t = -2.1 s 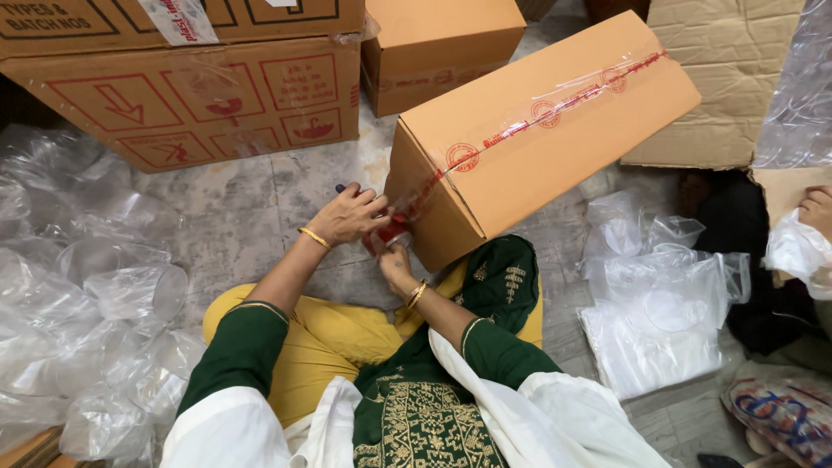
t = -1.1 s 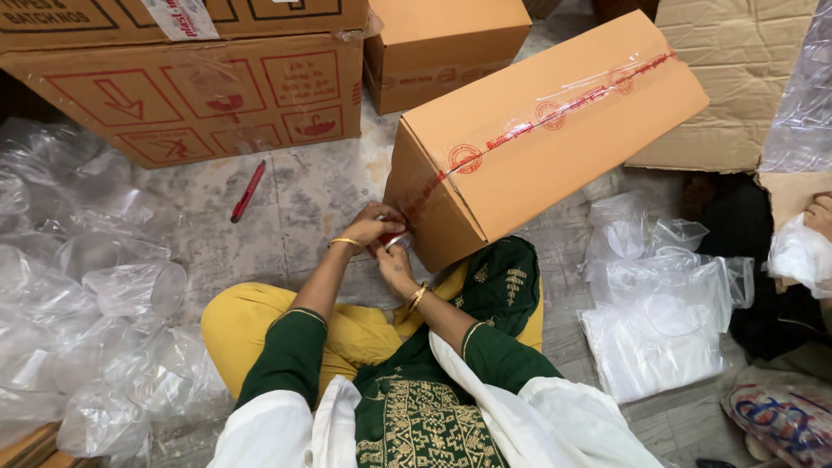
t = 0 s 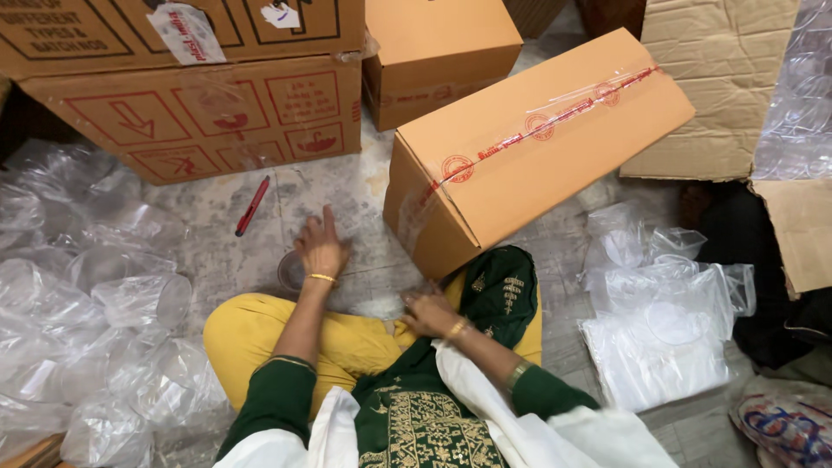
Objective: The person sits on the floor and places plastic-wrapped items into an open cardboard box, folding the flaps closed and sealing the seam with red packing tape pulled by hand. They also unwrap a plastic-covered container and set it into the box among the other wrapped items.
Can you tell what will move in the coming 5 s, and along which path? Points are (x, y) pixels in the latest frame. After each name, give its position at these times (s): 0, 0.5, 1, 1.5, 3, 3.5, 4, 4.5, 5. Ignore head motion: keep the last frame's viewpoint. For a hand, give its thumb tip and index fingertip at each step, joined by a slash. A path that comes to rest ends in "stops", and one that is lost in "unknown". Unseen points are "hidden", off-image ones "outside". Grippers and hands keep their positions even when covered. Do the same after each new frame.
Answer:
taped brown cardboard box: (526, 153) (527, 148) (538, 175) (508, 26) outside stops
brown cardboard box with folding flaps: hidden hidden hidden hidden hidden hidden outside outside (352, 101)
left hand: (350, 232)/(331, 196) (422, 131)/(390, 99) (403, 187)/(395, 171) (379, 101)/(378, 99) unknown
right hand: (397, 316)/(401, 289) (578, 206)/(553, 216) (533, 182)/(505, 181) outside (407, 238)/(403, 223) (411, 242)/(408, 229) (401, 237)/(396, 223) (385, 206)/(383, 162) (637, 59)/(647, 75)

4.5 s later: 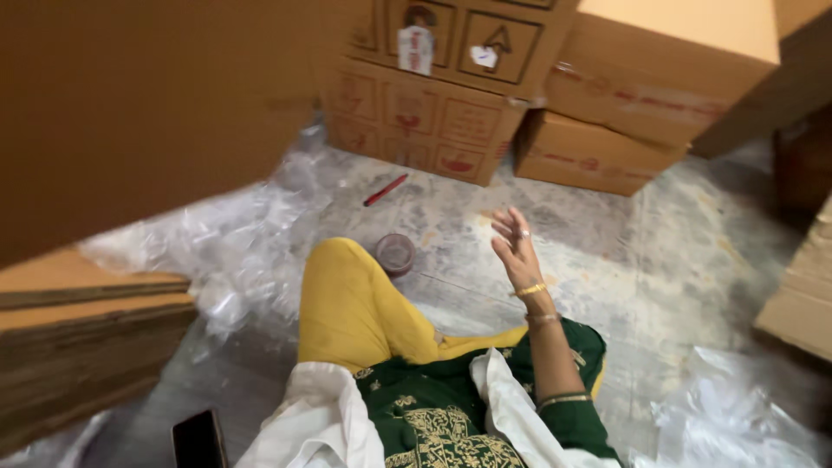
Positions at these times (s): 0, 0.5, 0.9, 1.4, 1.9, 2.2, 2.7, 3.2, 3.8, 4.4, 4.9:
brown cardboard box with folding flaps: (143, 104) (511, 128) (703, 142) (643, 191) (641, 199) (623, 193) (615, 205) (571, 207) (574, 199) (565, 208) (583, 215)
left hand: (372, 368)/(376, 331) (529, 290)/(528, 263) (468, 59)/(457, 46) (614, 68)/(611, 62) (639, 82)/(642, 69) (498, 37)/(511, 19) (521, 108)/(480, 102) (512, 238)/(508, 215) (617, 81)/(639, 24) (546, 118)/(543, 67) (462, 154)/(468, 134)
right hand: (491, 235)/(507, 199) (812, 199)/(820, 220) outside (720, 163)/(760, 104) (693, 187)/(750, 202) outside outside outside (805, 253)/(791, 243) outside (806, 147)/(801, 157)

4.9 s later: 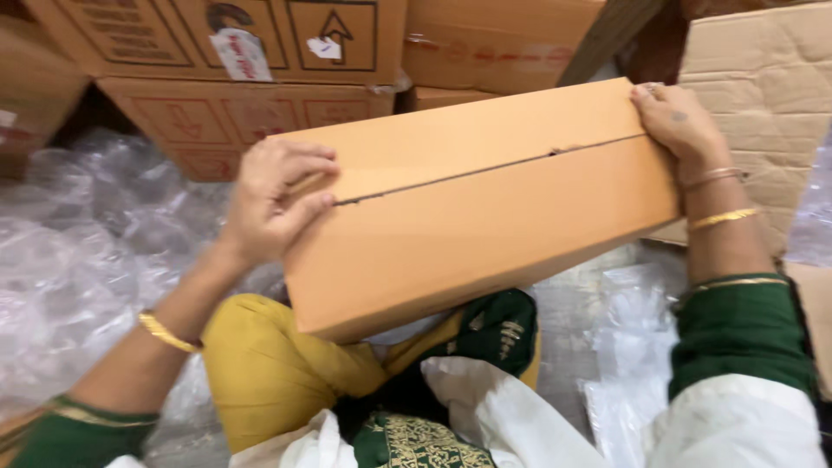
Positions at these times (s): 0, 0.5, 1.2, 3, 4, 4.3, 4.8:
brown cardboard box with folding flaps: (474, 202) (491, 191) (480, 197) (457, 214) (455, 217) (446, 216) (467, 200)
red packing tape roll: (311, 293) (311, 293) (238, 193) (499, 154) (511, 152) (485, 155) (224, 251)
left hand: (334, 192)/(334, 167) (250, 154)/(252, 151) (218, 171)/(215, 182) (476, 160)/(491, 144) (489, 141)/(497, 147) (487, 144)/(491, 145) (268, 229)/(250, 235)
right hand: (632, 88)/(631, 94) (655, 88)/(645, 87) (658, 120)/(648, 101) (812, 64)/(810, 55) (629, 140)/(626, 158) (640, 116)/(648, 131) (648, 112)/(658, 129)

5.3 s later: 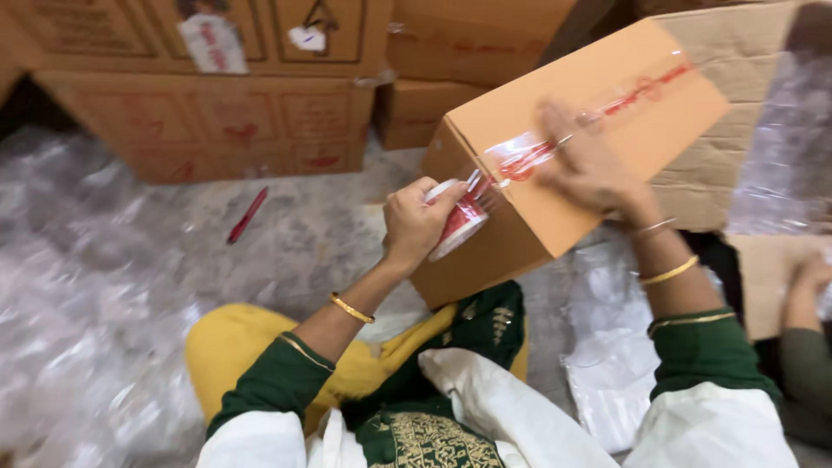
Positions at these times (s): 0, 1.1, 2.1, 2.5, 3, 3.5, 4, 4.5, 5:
brown cardboard box with folding flaps: (553, 162) (539, 148) stops
red packing tape roll: (455, 217) (428, 247) (429, 245) (425, 243) (425, 240) (424, 241) (422, 251) (474, 298) (517, 304)
red box cutter: (247, 214) (247, 214) (275, 216) (387, 194) (449, 210) (446, 209) (366, 169) (303, 215) (303, 215)
left hand: (460, 189)/(443, 201) (444, 236)/(433, 239) (273, 214)/(263, 214) (360, 207)/(367, 192) (414, 216)/(441, 207) (411, 211)/(440, 203) (341, 180)/(362, 167) (450, 214)/(460, 213) (486, 300)/(505, 258)
right hand: (534, 173)/(542, 106) (487, 227)/(461, 186) (413, 272)/(423, 258) (403, 259)/(408, 274) (405, 254)/(405, 258) (403, 253)/(405, 260) (400, 266)/(406, 275) (451, 327)/(453, 315) (498, 341)/(495, 320)

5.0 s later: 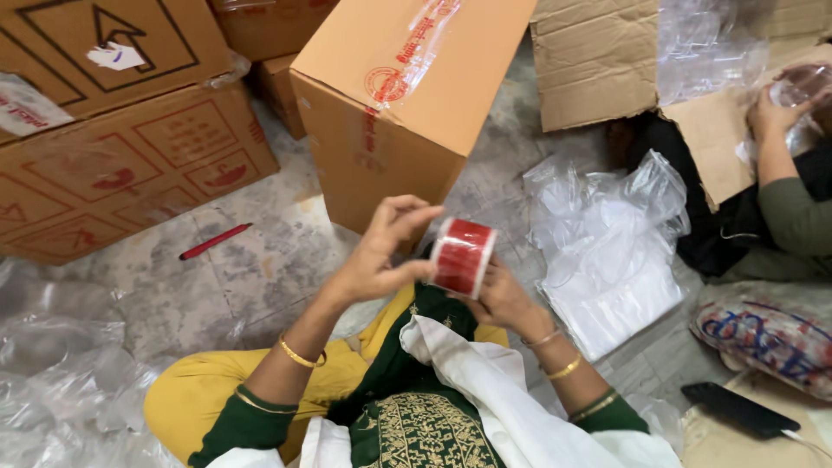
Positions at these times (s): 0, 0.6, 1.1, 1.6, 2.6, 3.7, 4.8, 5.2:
brown cardboard box with folding flaps: (403, 97) (403, 97) (403, 97) (403, 97) (403, 97) (357, 134) (285, 162) (294, 140)
red packing tape roll: (460, 256) (431, 242) (426, 242) (424, 245) (487, 243) hidden hidden hidden
left hand: (423, 265)/(427, 217) (400, 242)/(395, 230) (388, 233)/(388, 222) (386, 237)/(385, 234) (394, 229)/(391, 223) (199, 337)/(184, 308) (228, 232)/(200, 197) (265, 278)/(259, 262)
right hand: (458, 296)/(448, 278) (441, 281)/(424, 258) (440, 272)/(423, 255) (437, 278)/(423, 266) (489, 279)/(491, 269) (513, 116)/(509, 101) (282, 209)/(276, 188) (395, 230)/(393, 221)

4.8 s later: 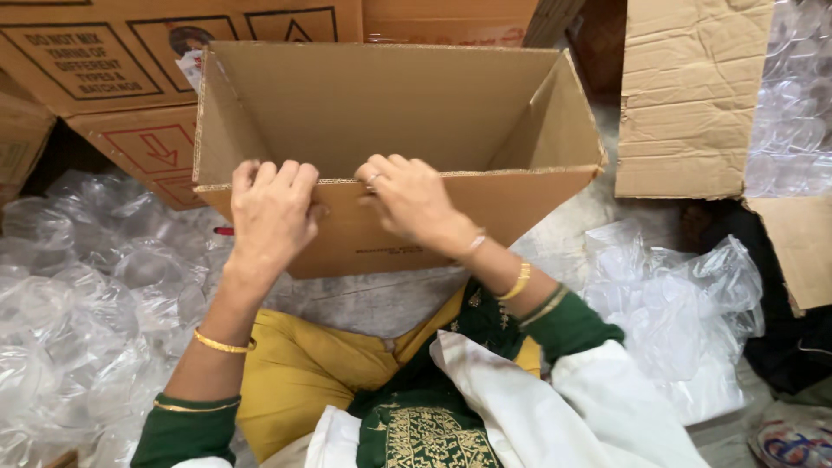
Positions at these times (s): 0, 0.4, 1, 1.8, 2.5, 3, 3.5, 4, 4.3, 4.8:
brown cardboard box with folding flaps: (397, 156) (401, 145) (390, 140) (386, 198) (481, 158) stops
plastic-wrapped clear container: hidden hidden (655, 291) (655, 291) (668, 303) (624, 215) (470, 249) (477, 245) stops
plastic-wrapped clear container: hidden hidden (670, 347) (670, 347) (670, 347) (670, 347) (627, 359) (577, 211) (473, 210) (491, 213)
left hand: (326, 207)/(318, 172) (338, 257)/(337, 242) (354, 232)/(343, 214) (305, 269)/(286, 262) (482, 215)/(473, 208) (550, 242)/(579, 178) (470, 261)/(465, 239) (536, 227)/(545, 167) (470, 210)/(458, 197) (481, 216)/(480, 197)
right hand: (373, 200)/(375, 180) (458, 246)/(459, 236) (459, 215)/(464, 193) (617, 317)/(680, 294) (619, 293)/(667, 287) (587, 298)/(656, 277) (592, 362)/(628, 336) (548, 277)/(597, 236) (488, 290)/(514, 244) (595, 259)/(642, 230)

